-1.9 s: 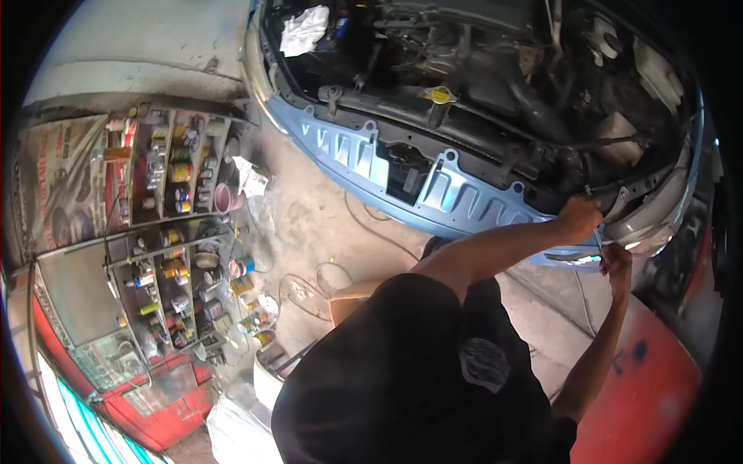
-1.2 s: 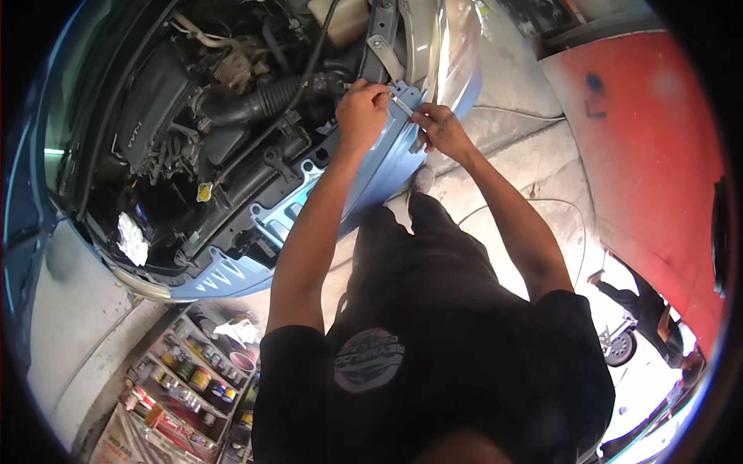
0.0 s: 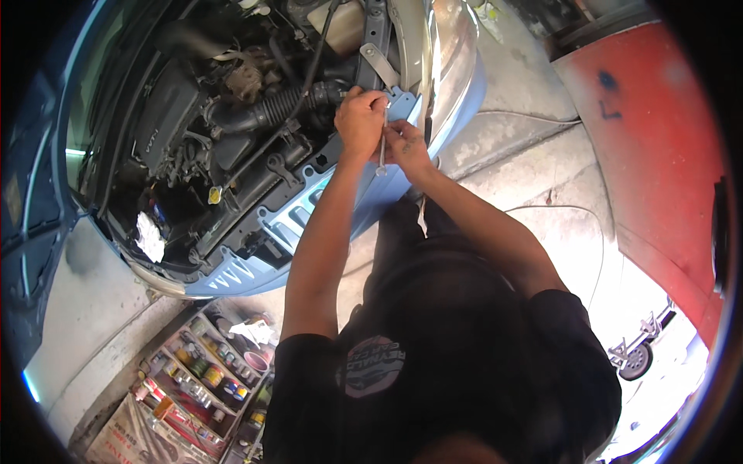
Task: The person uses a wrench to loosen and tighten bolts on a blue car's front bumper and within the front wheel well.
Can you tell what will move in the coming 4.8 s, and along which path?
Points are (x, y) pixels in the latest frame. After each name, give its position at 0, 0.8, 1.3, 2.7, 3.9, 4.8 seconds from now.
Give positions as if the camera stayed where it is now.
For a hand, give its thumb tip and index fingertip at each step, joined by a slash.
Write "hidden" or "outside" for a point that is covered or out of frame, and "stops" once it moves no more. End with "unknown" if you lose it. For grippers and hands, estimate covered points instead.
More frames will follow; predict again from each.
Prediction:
silver combination wrench: (383, 139) (412, 85) (393, 144) (448, 114) (509, 68) (514, 70)
left hand: (385, 100)/(382, 96) (382, 99)/(385, 91) (377, 106)/(377, 102) (380, 110)/(378, 103) (359, 134)/(350, 143) (369, 126)/(361, 136)
right hand: (384, 127)/(380, 128) (429, 89)/(427, 95) (389, 137)/(386, 142) (458, 120)/(456, 127) (521, 74)/(517, 80) (513, 76)/(508, 76)

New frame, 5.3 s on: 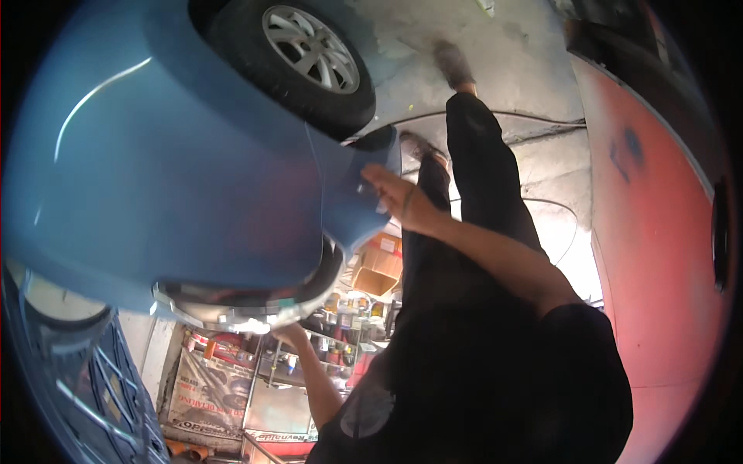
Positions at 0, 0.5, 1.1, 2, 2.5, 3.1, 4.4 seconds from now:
silver combination wrench: (369, 189) (362, 203) (368, 172) (276, 321) (276, 325) (276, 329) (249, 323)
left hand: (275, 312)/(270, 312) (271, 326)/(270, 325) (276, 318)/(275, 315) (293, 302)/(285, 301) (442, 268)/(441, 265) (354, 345)/(354, 337) (250, 322)/(250, 320)
right hand: (382, 196)/(367, 174) (373, 203)/(350, 174) (376, 175)/(358, 154) (279, 321)/(275, 316) (269, 275)/(263, 273) (290, 331)/(287, 322) (250, 324)/(248, 322)

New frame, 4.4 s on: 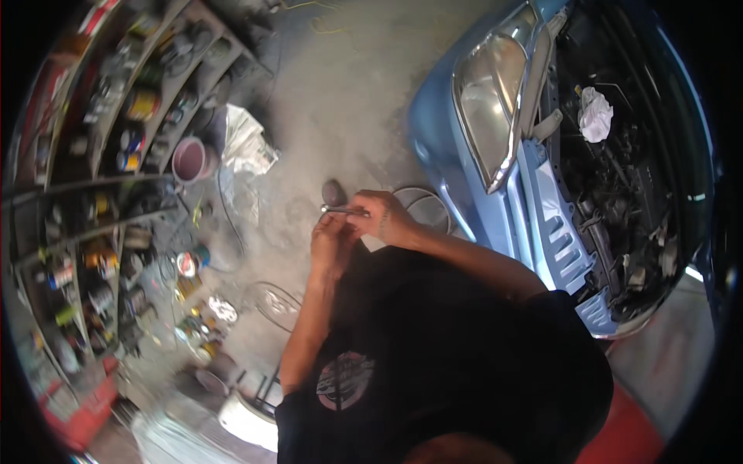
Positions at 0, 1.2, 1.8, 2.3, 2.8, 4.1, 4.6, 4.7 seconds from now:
silver combination wrench: (345, 211) (331, 56) (435, 73) (440, 82) (442, 75) (435, 54) (458, 47) (462, 46)
left hand: (340, 212)/(351, 210) (315, 23)/(312, 24) (447, 66)/(448, 68) (452, 69)/(453, 74) (451, 67)/(451, 70) (422, 55)/(430, 52) (458, 44)/(459, 50) (461, 42)/(461, 50)
right hand: (352, 219)/(352, 210) (322, 55)/(318, 57) (425, 74)/(433, 75) (432, 75)/(436, 84) (434, 71)/(439, 78) (417, 50)/(425, 45) (428, 60)/(435, 62) (428, 63)/(435, 65)

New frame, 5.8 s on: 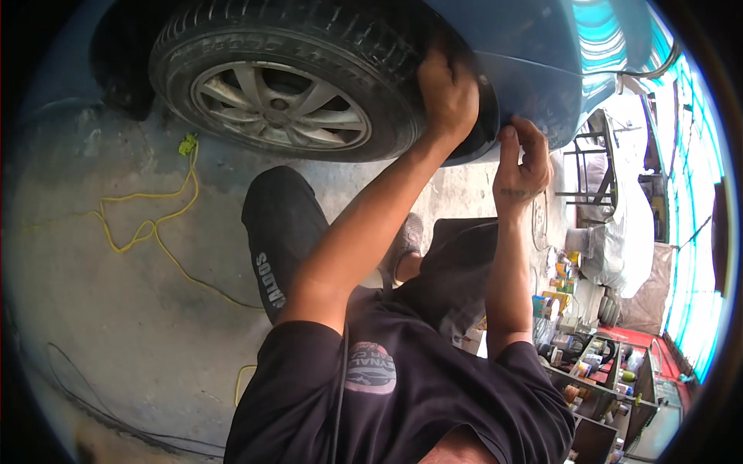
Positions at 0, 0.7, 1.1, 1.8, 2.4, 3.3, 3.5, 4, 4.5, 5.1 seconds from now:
silver combination wrench: hidden (488, 90) (491, 95) (497, 118) (469, 120) hidden hidden (485, 101) (495, 126) (425, 35)
left hand: (464, 49)/(468, 41) (486, 91)/(485, 97) (491, 103)/(485, 110) (504, 115)/(502, 141) (490, 113)/(481, 80) (452, 19)/(444, 4) (452, 34)/(462, 46) (490, 113)/(486, 121) (502, 133)/(498, 156) (442, 46)/(436, 53)
right hand: (510, 131)/(515, 123) (512, 129)/(518, 123) (512, 135)/(515, 126) (497, 167)/(502, 151) (477, 177)/(513, 140) (514, 132)/(520, 122) (513, 132)/(520, 122) (511, 135)/(519, 122) (499, 175)/(507, 154) (471, 138)/(485, 102)

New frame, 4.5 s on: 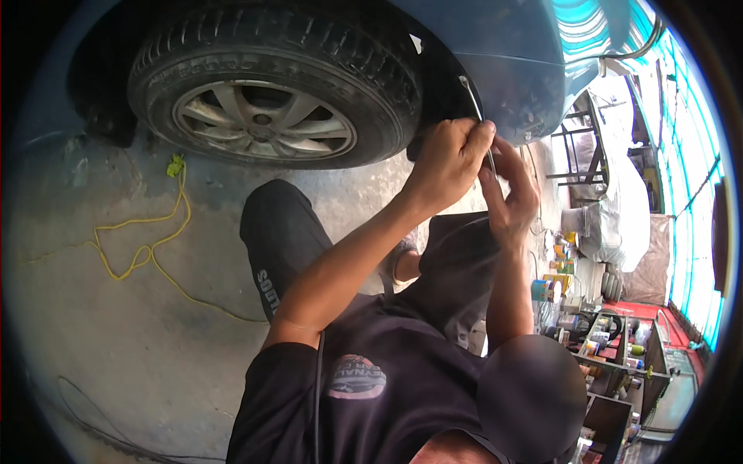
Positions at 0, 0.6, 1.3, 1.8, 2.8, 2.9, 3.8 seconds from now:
silver combination wrench: (479, 119) (401, 35) (447, 72) (453, 105) (479, 124) (486, 133) (399, 30)
left hand: (487, 126)/(485, 150) (419, 45)/(414, 53) (446, 58)/(444, 60) (451, 79)/(462, 78) (455, 83)/(460, 84) (455, 83)/(460, 85) (430, 59)/(431, 60)
right hand: (489, 169)/(494, 147) (457, 138)/(468, 100) (443, 91)/(449, 68) (450, 127)/(453, 115) (486, 156)/(493, 144) (492, 168)/(499, 156) (432, 89)/(426, 59)

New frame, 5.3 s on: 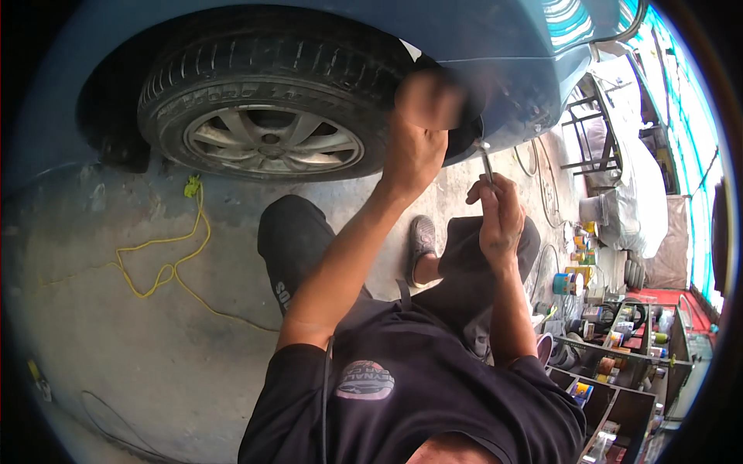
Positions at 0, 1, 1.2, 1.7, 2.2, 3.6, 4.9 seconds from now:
silver combination wrench: (488, 169) (455, 159) (451, 155) (432, 173) (471, 155) (556, 118) (556, 120)
small metal bolt: hidden (419, 145) (424, 159) (401, 184) (427, 167) hidden hidden
left hand: (456, 92)/(452, 95) (408, 142)/(420, 149) (414, 162)/(425, 164) (387, 153)/(407, 151) (423, 170)/(425, 165) (470, 82)/(469, 82) (473, 79)/(468, 76)
right hand: (488, 189)/(484, 178) (433, 159)/(435, 146) (427, 166)/(427, 157) (415, 188)/(413, 178) (438, 160)/(431, 158) (521, 96)/(529, 99) (521, 96)/(531, 97)

